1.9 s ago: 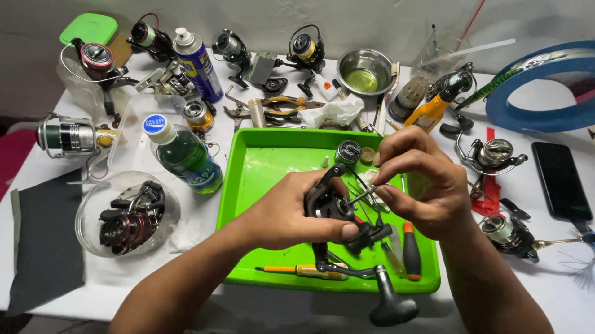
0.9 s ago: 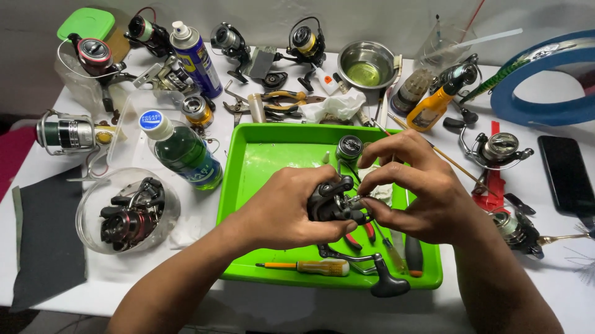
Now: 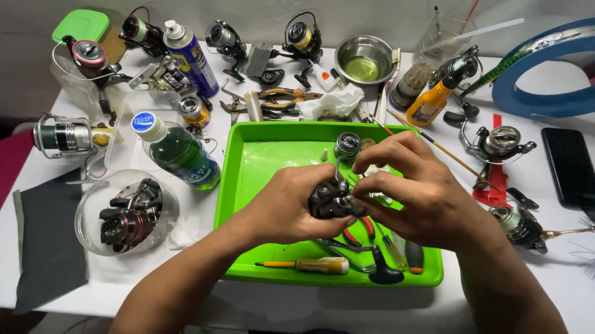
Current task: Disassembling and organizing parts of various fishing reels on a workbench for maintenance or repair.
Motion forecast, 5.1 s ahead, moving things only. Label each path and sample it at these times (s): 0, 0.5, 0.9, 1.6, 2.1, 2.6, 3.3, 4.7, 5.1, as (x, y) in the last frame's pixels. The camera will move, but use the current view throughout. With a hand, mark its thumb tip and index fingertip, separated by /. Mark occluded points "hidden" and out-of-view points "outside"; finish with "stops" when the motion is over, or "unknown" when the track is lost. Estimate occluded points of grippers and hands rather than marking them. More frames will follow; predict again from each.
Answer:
black spinning reel without spool: (332, 201) (328, 202) (330, 202) (329, 199) (211, 118) (195, 109) (186, 105) (166, 103) (167, 97)
left hand: (352, 221)/(328, 199) (346, 216)/(338, 203) (350, 219)/(339, 206) (346, 209)/(338, 197) (214, 116)/(223, 109) (208, 100)/(187, 65) (199, 100)/(176, 79) (179, 96)/(152, 71) (182, 93)/(153, 68)
right hand: (353, 200)/(359, 193) (352, 194)/(352, 186) (357, 197)/(355, 189) (358, 194)/(351, 173) (354, 147)/(349, 148) (271, 141)/(247, 131) (296, 159)/(312, 149) (281, 134)/(277, 136) (215, 100)/(230, 112)

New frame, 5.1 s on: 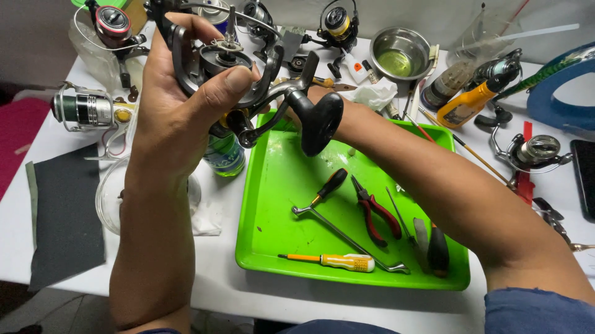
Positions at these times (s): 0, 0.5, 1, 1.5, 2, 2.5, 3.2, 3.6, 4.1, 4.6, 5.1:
black spinning reel without spool: (228, 76) (233, 81) (234, 81) (235, 83) (335, 167) (343, 185) (345, 185) (346, 187) (347, 187) (347, 187) (359, 174)
metal tweezers: hidden hidden hidden hidden (440, 151) (381, 177) (382, 180) (383, 183) (384, 184) (383, 185) (401, 179)
left hand: (248, 73)/(215, 42) (249, 77)/(220, 46) (252, 78)/(222, 47) (254, 81)/(227, 53) (355, 179)/(347, 148) (368, 202)/(358, 184) (369, 202)/(360, 183) (370, 205)/(362, 187) (371, 206)/(364, 190) (370, 206)/(363, 189) (384, 202)/(379, 169)
right hand: (251, 82)/(266, 97) (252, 96)/(243, 71) (247, 100)/(238, 76) (286, 114)/(286, 116) (436, 156)/(442, 141) (399, 185)/(395, 171) (398, 183)/(393, 172) (396, 185)/(392, 174) (398, 187)/(396, 177) (400, 189)/(396, 178) (416, 185)/(418, 172)

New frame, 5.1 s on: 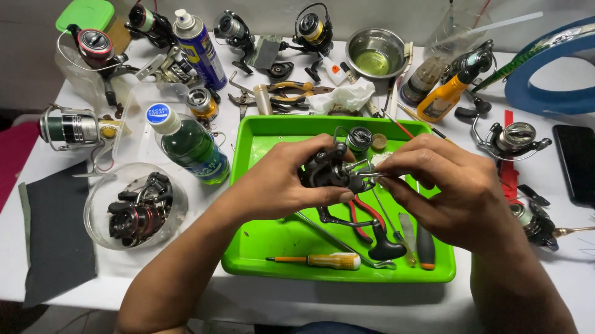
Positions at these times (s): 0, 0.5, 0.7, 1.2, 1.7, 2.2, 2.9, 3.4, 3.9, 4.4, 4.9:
metal tweezers: (374, 174) (372, 167) (369, 166) (367, 164) (368, 163) (387, 156) (370, 168) (370, 169) (366, 169) stops
left hand: (352, 197)/(348, 166) (352, 184)/(346, 153) (355, 188)/(348, 156) (358, 192)/(350, 162) (358, 193)/(350, 160) (356, 191)/(348, 158) (357, 192)/(350, 163) (355, 197)/(348, 163) (357, 197)/(348, 167) (356, 199)/(349, 169) (357, 201)/(350, 172)
right hand: (381, 179)/(381, 166) (378, 177)/(383, 161) (374, 175)/(381, 162) (373, 173)/(379, 162) (372, 173)/(382, 166) (387, 169)/(399, 157) (383, 180)/(382, 170) (386, 181)/(382, 169) (388, 181)/(379, 173) stops

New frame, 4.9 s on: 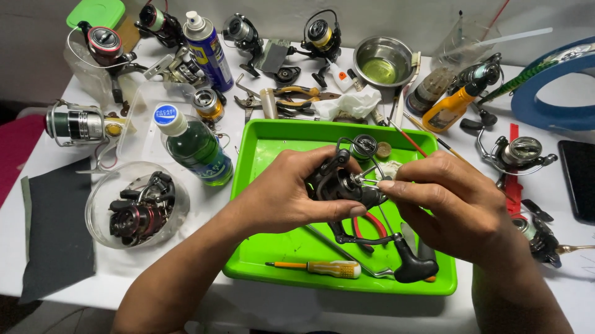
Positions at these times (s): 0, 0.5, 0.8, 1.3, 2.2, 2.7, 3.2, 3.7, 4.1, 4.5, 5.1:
black spinning reel without spool: (337, 185) (337, 185) (335, 183) (340, 193) (326, 166) (268, 127) (272, 141) (339, 178) (336, 182) (373, 144) (388, 149)
metal tweezers: (374, 184) (374, 184) (401, 169) hidden hidden hidden (382, 204) stops
left hand: (364, 212)/(357, 182) (363, 213)/(357, 181) (358, 211)/(354, 173) (355, 214)/(350, 172) (344, 193)/(334, 154) (262, 130)/(264, 107) (289, 171)/(267, 115) (339, 207)/(337, 142) (315, 173)/(340, 140) (276, 141)/(312, 129) (340, 215)/(337, 201)
right hand: (393, 197)/(385, 187) (396, 198)/(386, 188) (419, 177)/(413, 158) (378, 201)/(377, 178) (579, 175)/(591, 163) (406, 185)/(402, 173) (388, 188)/(392, 182) (391, 146)/(368, 156) (379, 196)/(371, 205) (412, 171)/(396, 191) (440, 155)/(422, 186)

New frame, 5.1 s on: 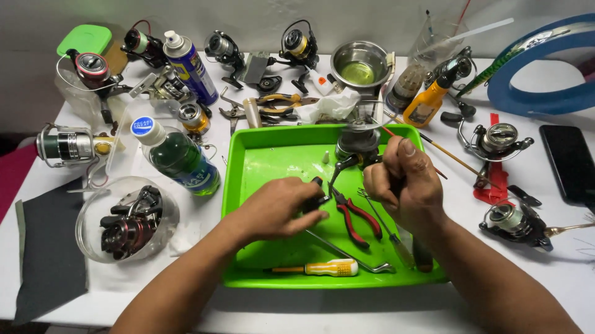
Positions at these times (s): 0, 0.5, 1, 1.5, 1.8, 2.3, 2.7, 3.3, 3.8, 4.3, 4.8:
left hand: (322, 212)/(319, 199) (322, 209)/(320, 202) (317, 183)/(312, 179) (264, 137)/(264, 124) (263, 137)/(263, 124) (266, 138)/(265, 126) (268, 139)/(269, 130) (312, 174)/(309, 137) (308, 160)/(306, 145) (306, 171)/(302, 156) (323, 199)/(324, 183)
right hand: (406, 142)/(394, 175) (396, 153)/(387, 194) (391, 157)/(385, 196) (405, 149)/(394, 189) (404, 149)/(393, 188) (403, 152)/(394, 192) (402, 152)/(393, 191) (401, 154)/(390, 194) stops

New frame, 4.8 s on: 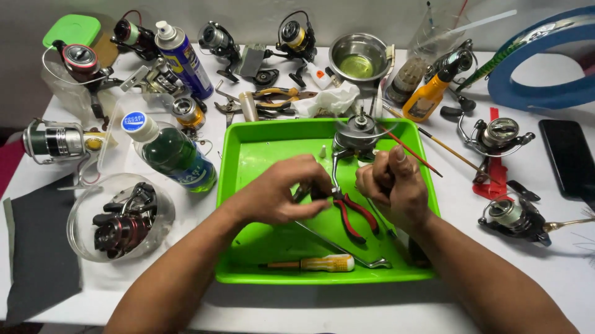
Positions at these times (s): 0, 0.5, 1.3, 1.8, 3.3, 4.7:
left hand: (323, 194)/(324, 178) (302, 154)/(293, 152) (325, 196)/(317, 189) (305, 161)/(300, 159) (304, 156)/(298, 149) (269, 129)/(268, 121)

